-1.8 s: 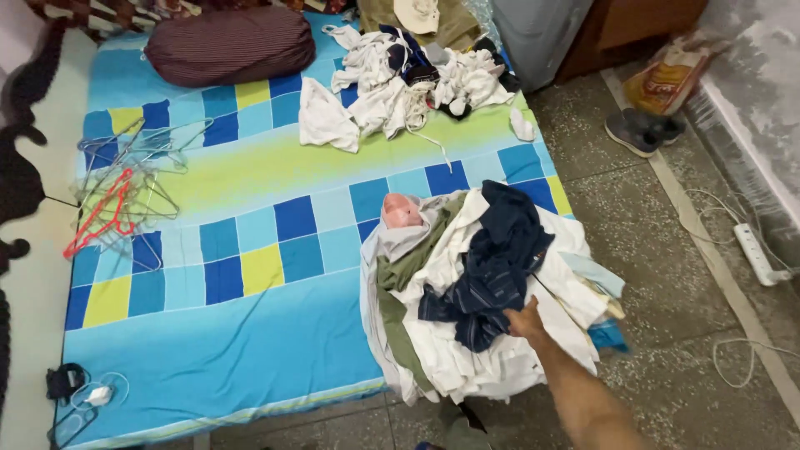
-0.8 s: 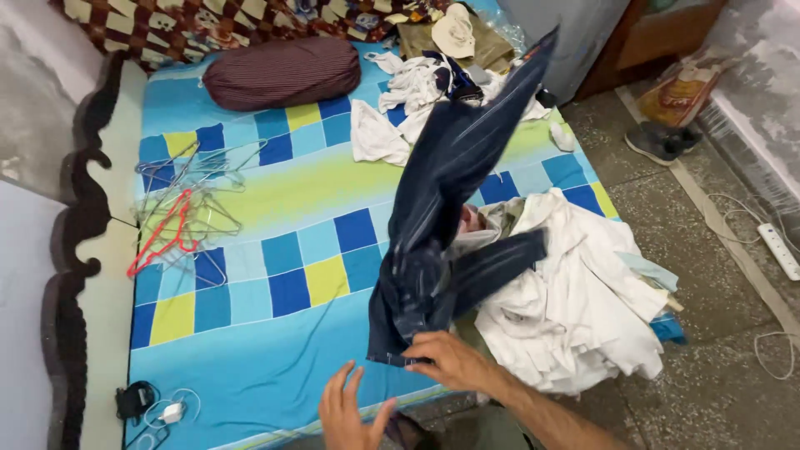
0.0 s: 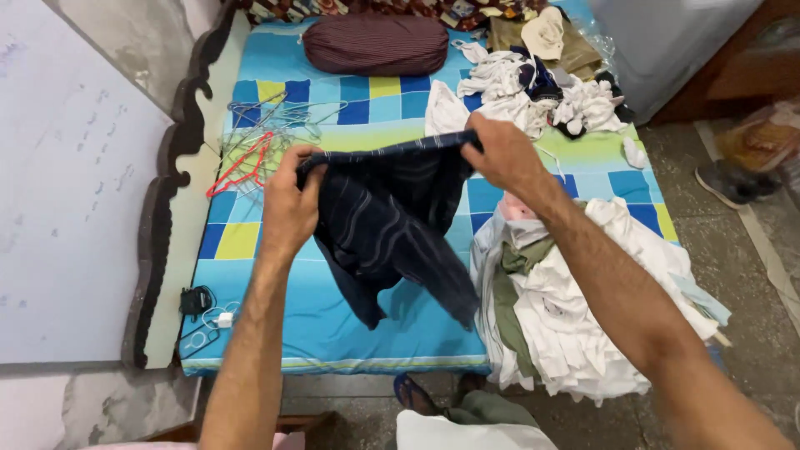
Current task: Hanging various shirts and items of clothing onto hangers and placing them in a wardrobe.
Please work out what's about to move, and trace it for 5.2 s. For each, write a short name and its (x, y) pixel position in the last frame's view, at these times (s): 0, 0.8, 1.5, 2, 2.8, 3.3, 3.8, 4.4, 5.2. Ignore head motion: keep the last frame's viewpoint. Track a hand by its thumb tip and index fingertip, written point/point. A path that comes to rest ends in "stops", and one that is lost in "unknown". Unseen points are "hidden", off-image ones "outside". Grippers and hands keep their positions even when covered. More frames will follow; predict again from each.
navy striped shirt: (390, 219) (424, 238) hidden hidden (412, 194) (401, 162) (413, 166) (374, 176) (386, 152)
silver wire hanger: (266, 191) (266, 191) (266, 191) (279, 199) (350, 215) (416, 158) (413, 111) (412, 124) (411, 115)
left hand: (322, 166)/(317, 153) (474, 306)/(473, 286) (307, 252)/(303, 251) (315, 227)/(302, 222) (278, 215)/(287, 220) (295, 143)/(310, 156) (385, 172)/(388, 150) (324, 116)/(331, 126) (326, 86)/(345, 99)
right hand: (464, 150)/(470, 137) (418, 199)/(427, 174) unknown

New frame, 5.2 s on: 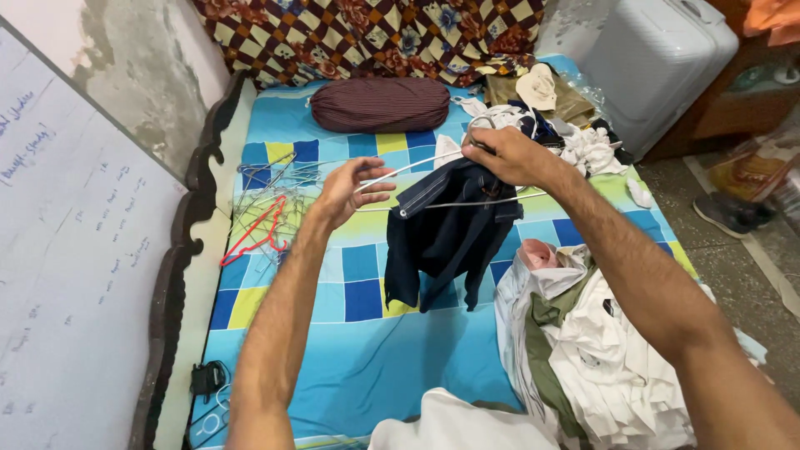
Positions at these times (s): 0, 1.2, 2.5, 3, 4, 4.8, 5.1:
navy striped shirt: (448, 231) (400, 198) (376, 234) (410, 214) (402, 207) (408, 226) (402, 223)
silver wire hanger: (456, 183) (482, 192) (450, 222) (404, 172) (423, 172) (425, 188) (424, 186)
left hand: (371, 162)/(388, 172) (444, 215)/(441, 205) (388, 170)/(372, 159) (342, 156)/(324, 150) (375, 175)/(360, 174) (375, 190)/(361, 192) (373, 190)/(359, 192)
right hand: (464, 152)/(467, 150) (472, 143)/(479, 138) (449, 197)/(443, 185) (515, 108)/(507, 117) (462, 169)/(464, 161) (461, 177)/(462, 166) (455, 170)/(452, 178)

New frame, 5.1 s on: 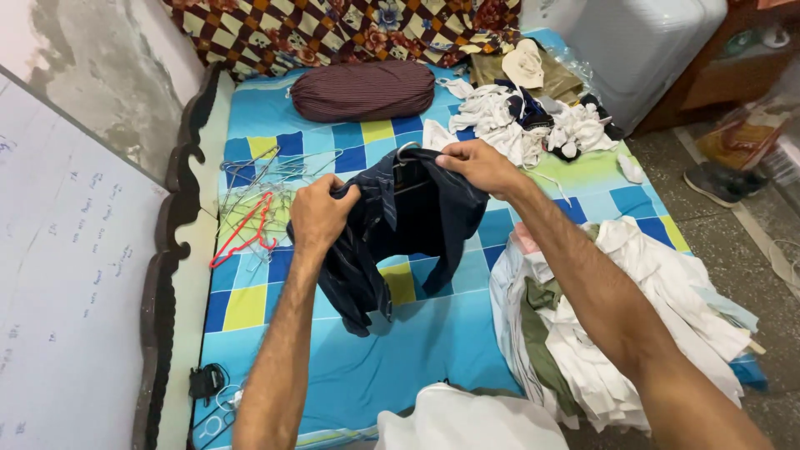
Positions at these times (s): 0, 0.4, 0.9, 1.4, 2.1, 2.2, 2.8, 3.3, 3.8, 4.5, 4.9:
navy striped shirt: (388, 219) (396, 223) (414, 221) (404, 224) (408, 230) (408, 230) (411, 227) (408, 235) (395, 235) (401, 223) (402, 209)
silver wire hanger: (408, 179) (408, 182) (410, 196) (403, 205) (409, 210) (406, 207) (405, 207) (394, 210) (389, 201) (399, 175) (390, 174)
left hand: (355, 186)/(341, 189) (359, 193)/(346, 194) (375, 177)/(377, 178) (378, 177)/(374, 196) (389, 181)/(382, 190) (401, 174)/(393, 182) (395, 172)/(387, 176) (393, 168)/(383, 174) (389, 152)/(379, 160) (388, 121)/(378, 132) (383, 130)/(374, 140)
right hand: (438, 160)/(436, 169) (431, 164)/(445, 170) (426, 170)/(437, 171) (421, 174)/(438, 186) (424, 166)/(433, 164) (423, 165)/(432, 163) (416, 159)/(423, 162) (411, 172)/(422, 168) (423, 201)/(441, 171) (437, 162)/(449, 154) (394, 225)/(394, 209)

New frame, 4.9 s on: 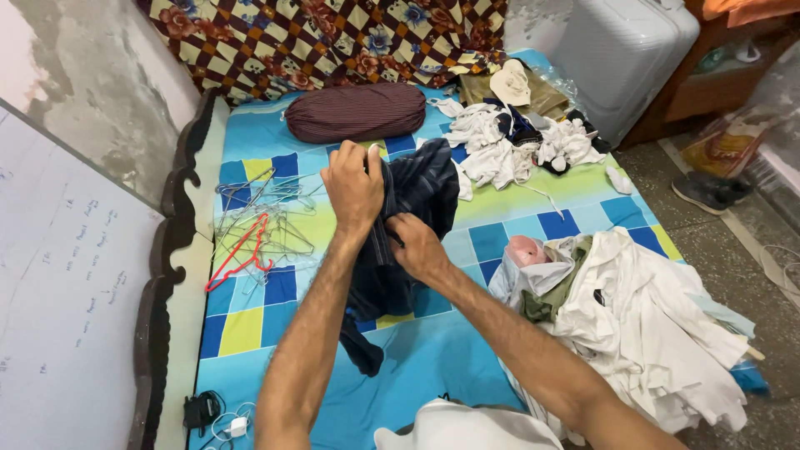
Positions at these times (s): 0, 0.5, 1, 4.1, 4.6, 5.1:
navy striped shirt: (398, 225) (377, 228) (407, 224) hidden hidden (389, 284)
white collared shirt: (644, 325) (644, 325) (644, 325) (625, 299) (705, 247) (673, 213)
right hand: (390, 241)/(389, 225) (362, 248)/(370, 223) (447, 275)/(451, 264) (634, 303)/(647, 308) (603, 258)/(587, 255) (630, 122)/(645, 121)

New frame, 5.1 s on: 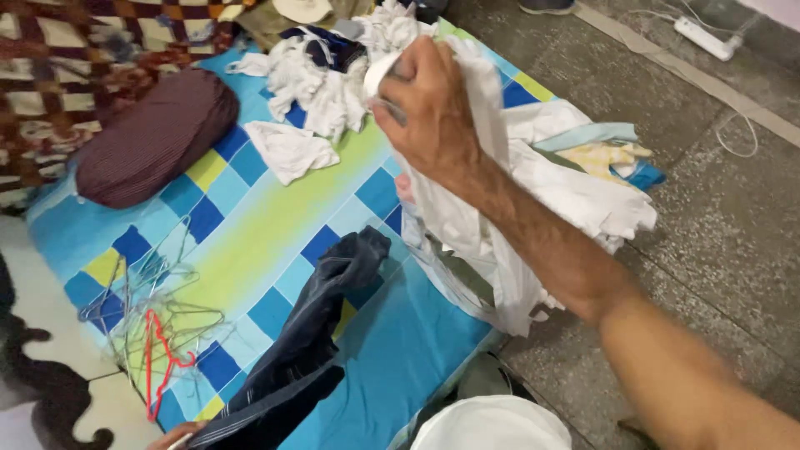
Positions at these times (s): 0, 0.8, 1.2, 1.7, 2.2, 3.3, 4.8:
navy striped shirt: (300, 344) (311, 398) outside outside (216, 433) outside (229, 320)
silver wire hanger: hidden (231, 373) outside outside (81, 449) (97, 439) (208, 249)
white collared shirt: (475, 200) (144, 299) (172, 305) (210, 315) (128, 277) (211, 345) (293, 231)
left hand: (137, 447)/(155, 433) (152, 299)/(89, 279) (40, 373)/(51, 382) outside (36, 419)/outside (73, 394)/outside (53, 379)/(43, 379)
right hand: (375, 110)/(389, 101) (45, 258)/outside (176, 188)/(122, 171) (219, 208)/(205, 182) (165, 240)/(172, 229) (162, 282)/(163, 260) (261, 139)/(284, 125)

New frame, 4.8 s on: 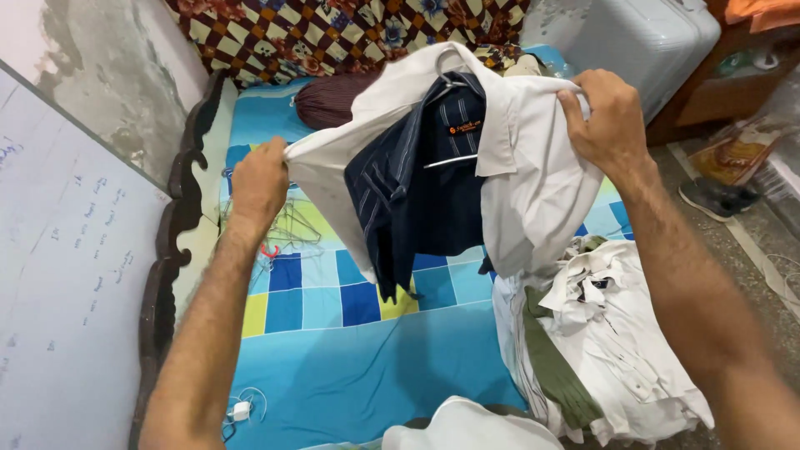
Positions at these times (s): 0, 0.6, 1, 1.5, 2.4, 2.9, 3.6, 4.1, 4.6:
navy striped shirt: (419, 194) (424, 186) (417, 162) (416, 224) (411, 186) (416, 220) (416, 254) (409, 274) (423, 257)
silver wire hanger: (452, 140) (430, 137) (423, 174) (454, 176) (412, 198) (418, 201) (428, 225) (421, 239) (422, 229)
white collared shirt: (512, 162) (488, 180) (447, 216) (477, 218) (400, 251) (451, 228) (462, 235) (457, 243) (466, 245)
left hand: (282, 157)/(278, 153) (385, 205)/(381, 193) (440, 239)/(436, 236) (341, 263)/(331, 265) (442, 301)/(432, 297) (378, 368)/(369, 356) (395, 189)/(373, 186) (390, 190)/(390, 205) (402, 228)/(402, 216)
right hand: (560, 92)/(574, 94) (527, 102)/(540, 100) (508, 158)/(518, 156) (544, 176)/(552, 174) (497, 194)/(508, 190) (509, 194)/(518, 186) (510, 199)/(512, 192) (504, 204)/(504, 197) (492, 203)/(496, 185)

